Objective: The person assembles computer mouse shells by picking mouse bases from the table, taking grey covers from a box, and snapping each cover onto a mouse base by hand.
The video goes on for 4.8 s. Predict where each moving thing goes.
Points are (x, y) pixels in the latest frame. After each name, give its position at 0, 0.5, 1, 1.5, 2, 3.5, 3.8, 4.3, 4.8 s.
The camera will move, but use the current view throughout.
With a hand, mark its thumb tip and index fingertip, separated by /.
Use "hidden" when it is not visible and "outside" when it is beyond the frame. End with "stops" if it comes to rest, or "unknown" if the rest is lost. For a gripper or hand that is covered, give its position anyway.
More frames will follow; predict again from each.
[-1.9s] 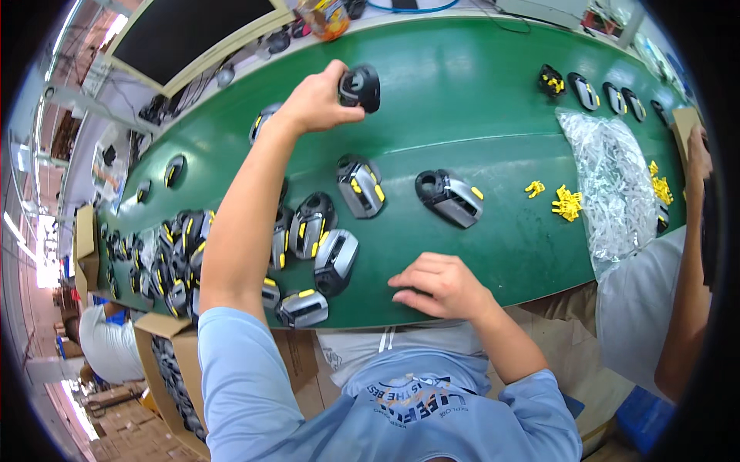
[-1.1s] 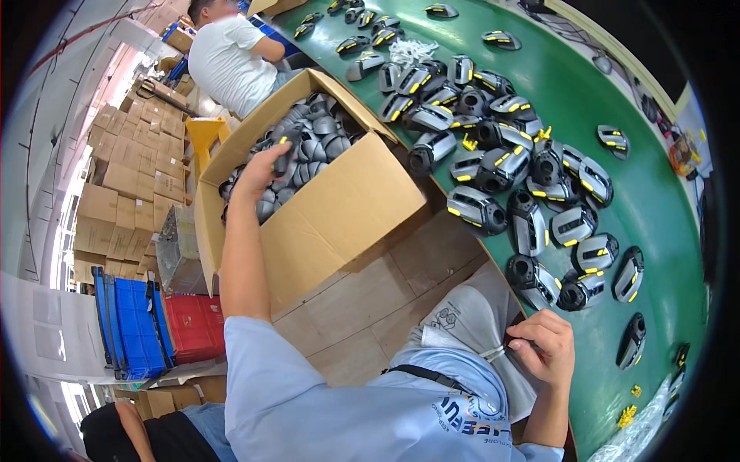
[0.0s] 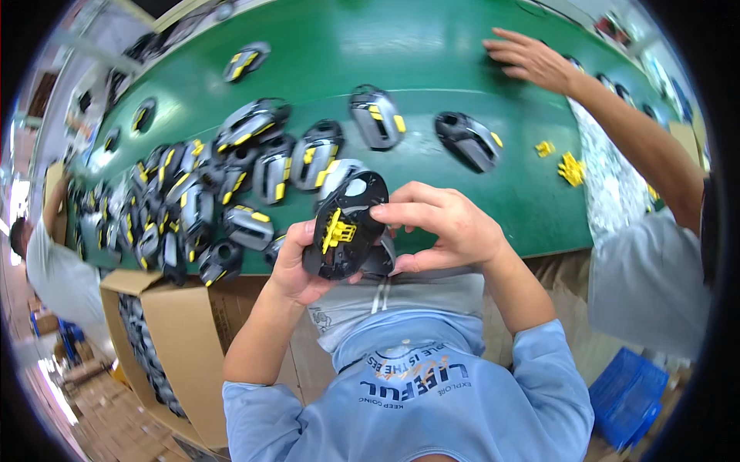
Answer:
black mouse base with yellow accents: (348, 225) (422, 178) (435, 191) (434, 185) (432, 192) (450, 226) (445, 205) (389, 160) (392, 154)
grey curved mouse cover: (379, 256) (483, 182) (467, 178) (453, 174) (454, 184) hidden (464, 196) (397, 151) (399, 145)
left hand: (306, 217)/(364, 207) (441, 206)/(410, 156) (451, 221)/(424, 164) (446, 207)/(414, 171) (447, 219)/(430, 180) (448, 245)/(447, 221) (450, 229)/(441, 197) (370, 162)/(366, 133) (358, 144)/(363, 123)
right hand: (395, 259)/(374, 220) (499, 181)/(485, 175) (471, 163)/(457, 152) (462, 191)/(464, 148) (473, 185)/(474, 193) (466, 180)/(461, 203) (502, 151)/(462, 168) (423, 186)/(422, 167) (425, 181)/(418, 164)

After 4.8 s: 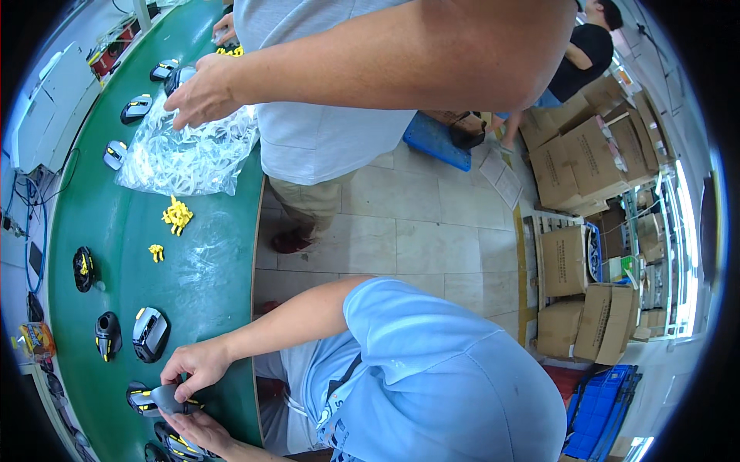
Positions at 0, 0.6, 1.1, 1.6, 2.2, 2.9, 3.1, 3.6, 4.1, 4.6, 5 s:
black mouse base with yellow accents: (173, 398) (177, 405) (185, 388) (112, 419) (122, 444) stops
grey curved mouse cover: (165, 397) (171, 402) (180, 380) (100, 408) (116, 437) stops
black mouse base with yellow accents: (108, 335) (108, 335) (108, 335) (108, 335) (78, 360) outside outside outside outside (246, 360) (186, 370)
grey curved mouse cover: hidden hidden hidden hidden hidden hidden hidden hidden hidden (207, 323) (181, 345)
left hand: (170, 415)/(158, 396) (184, 406)/(163, 402) (204, 377)/(176, 388) (99, 412)/(116, 426) (106, 357)/(89, 355) outside outside outside outside (257, 385)/(204, 370) (209, 360)/(176, 364)
right hand: (182, 404)/(174, 397) (216, 420)/(170, 392) (208, 389)/(180, 363) (219, 394)/(181, 381) (219, 393)/(210, 387) (291, 448)/(290, 461) (270, 446)/(267, 459) (276, 458)/(270, 458) outside (198, 314)/(190, 322) (186, 343)/(167, 328)

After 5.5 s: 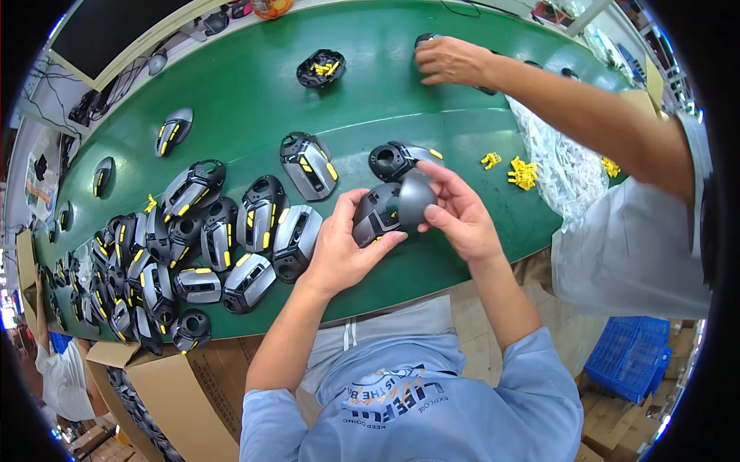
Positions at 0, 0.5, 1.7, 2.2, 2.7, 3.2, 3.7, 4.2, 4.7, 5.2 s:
black mouse base with yellow accents: (379, 213) (380, 218) (381, 245) (380, 237) (361, 212) (356, 214) (359, 223) (360, 234) (338, 221) (362, 219)
grey curved mouse cover: (416, 200) (397, 214) (400, 228) (380, 212) (363, 199) (359, 206) (363, 215) (377, 232) (380, 220) (383, 208)
left hand: (398, 238)/(371, 193) (388, 232)/(368, 186) (383, 245)/(391, 219) (390, 234)/(389, 225) (371, 217)/(357, 189) (369, 222)/(354, 196) (368, 234)/(361, 196) (382, 249)/(360, 218) (373, 233)/(335, 216) (380, 231)/(340, 207)
right hand: (426, 208)/(417, 168) (401, 230)/(405, 188) (400, 245)/(410, 220) (410, 200)/(397, 214) (380, 219)/(377, 204) (376, 225)/(374, 214) (392, 226)/(379, 218) (386, 239)/(383, 217) (361, 201)/(370, 209) (424, 204)/(410, 180)

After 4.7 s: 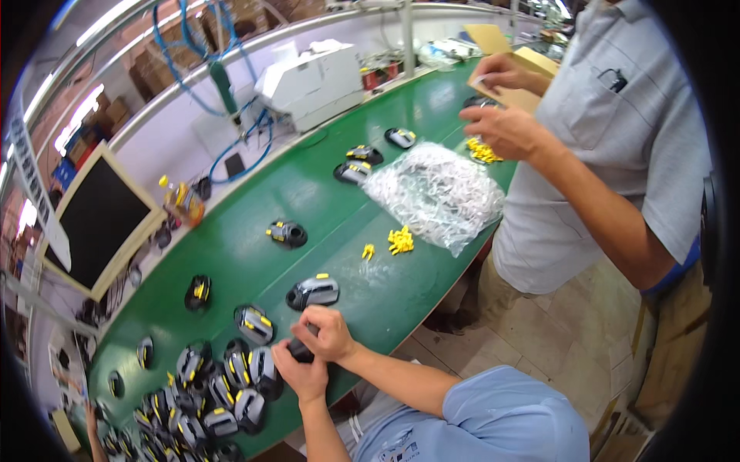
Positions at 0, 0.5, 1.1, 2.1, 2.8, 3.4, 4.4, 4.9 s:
black mouse base with yellow accents: (302, 344) (313, 336) (211, 283) stops
grey curved mouse cover: (329, 330) (326, 322) (217, 273) stops
black mouse base with yellow accents: (198, 292) (198, 292) (192, 285) (317, 369) (351, 301) hidden (334, 327) (339, 337)
grey curved mouse cover: hidden hidden hidden hidden hidden outside (341, 317) (331, 330)
left hand: (324, 342)/(294, 341) (320, 339)/(287, 334) (204, 283)/(183, 278) (279, 379)/(263, 335) outside outside (338, 339)/(301, 312) (329, 346)/(300, 332)
right hand: (291, 325)/(306, 327) (324, 309)/(316, 298) (322, 362)/(320, 351) (342, 353)/(335, 350) (372, 261)/(366, 253) (394, 257)/(387, 255) (351, 316)/(343, 315) (340, 326)/(346, 339)

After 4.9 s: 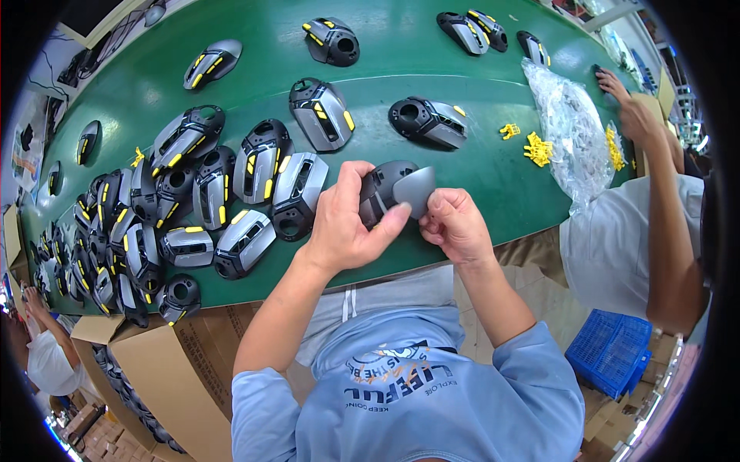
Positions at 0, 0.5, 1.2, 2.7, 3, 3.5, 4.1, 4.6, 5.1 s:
black mouse base with yellow accents: (385, 194) (384, 200) (397, 208) (431, 205) (421, 188) (390, 186) (410, 171) (339, 32) (244, 39)
grey curved mouse cover: (414, 191) (404, 187) (417, 193) (468, 185) (457, 173) (426, 187) (438, 172) (358, 30) (259, 29)
left hand: (407, 212)/(372, 170) (391, 185)/(382, 178) (390, 188)/(390, 181) (427, 204)/(411, 200) (392, 164)/(390, 183) (394, 202)/(360, 160) (401, 188)/(361, 147) (328, 30)/(279, 28) (214, 80)/(253, 42)
right hand: (433, 193)/(424, 211) (409, 223)/(413, 177) (409, 224)/(423, 180) (482, 145)/(439, 177) (470, 126)/(423, 128) (416, 212)/(418, 176) (405, 208)/(430, 167) (416, 225)/(420, 178) (417, 234)/(419, 208)

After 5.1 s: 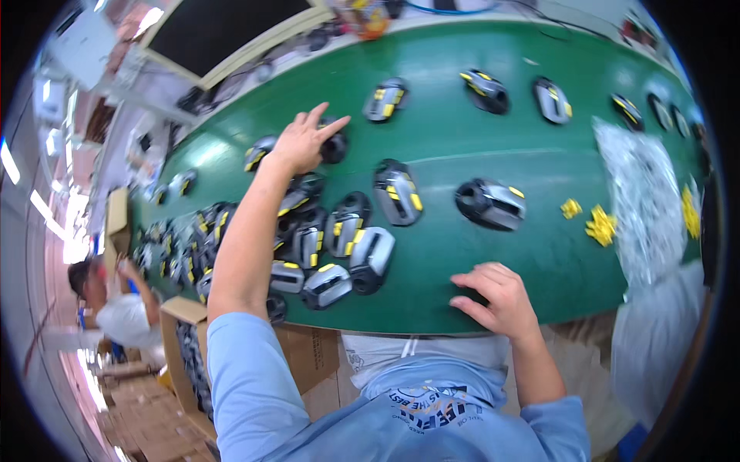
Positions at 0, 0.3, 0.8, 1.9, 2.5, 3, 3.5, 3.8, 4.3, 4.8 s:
black mouse base with yellow accents: (332, 141) (275, 148) (185, 373) (167, 377) (388, 278) (403, 270) (414, 287) (422, 289) (425, 290) (437, 304)
grey curved mouse cover: hidden hidden hidden (177, 344) (450, 246) (432, 263) (418, 271) (427, 275) (432, 280) hidden
left hand: (305, 150)/(333, 118) (278, 160)/(271, 126) (192, 379)/(191, 342) (161, 370)/(177, 348) (409, 300)/(379, 265) (399, 276)/(396, 257) (410, 276)/(407, 270) (422, 293)/(417, 271) (423, 302)/(421, 278) (444, 309)/(441, 290)
right hand: (455, 299)/(460, 277) (495, 283)/(500, 270) (407, 311)/(406, 301) (402, 289)/(407, 281) (471, 251)/(461, 245) (453, 265)/(442, 259) (424, 301)/(425, 269) (434, 302)/(436, 263) (434, 305)/(439, 271) (442, 258)/(449, 275)

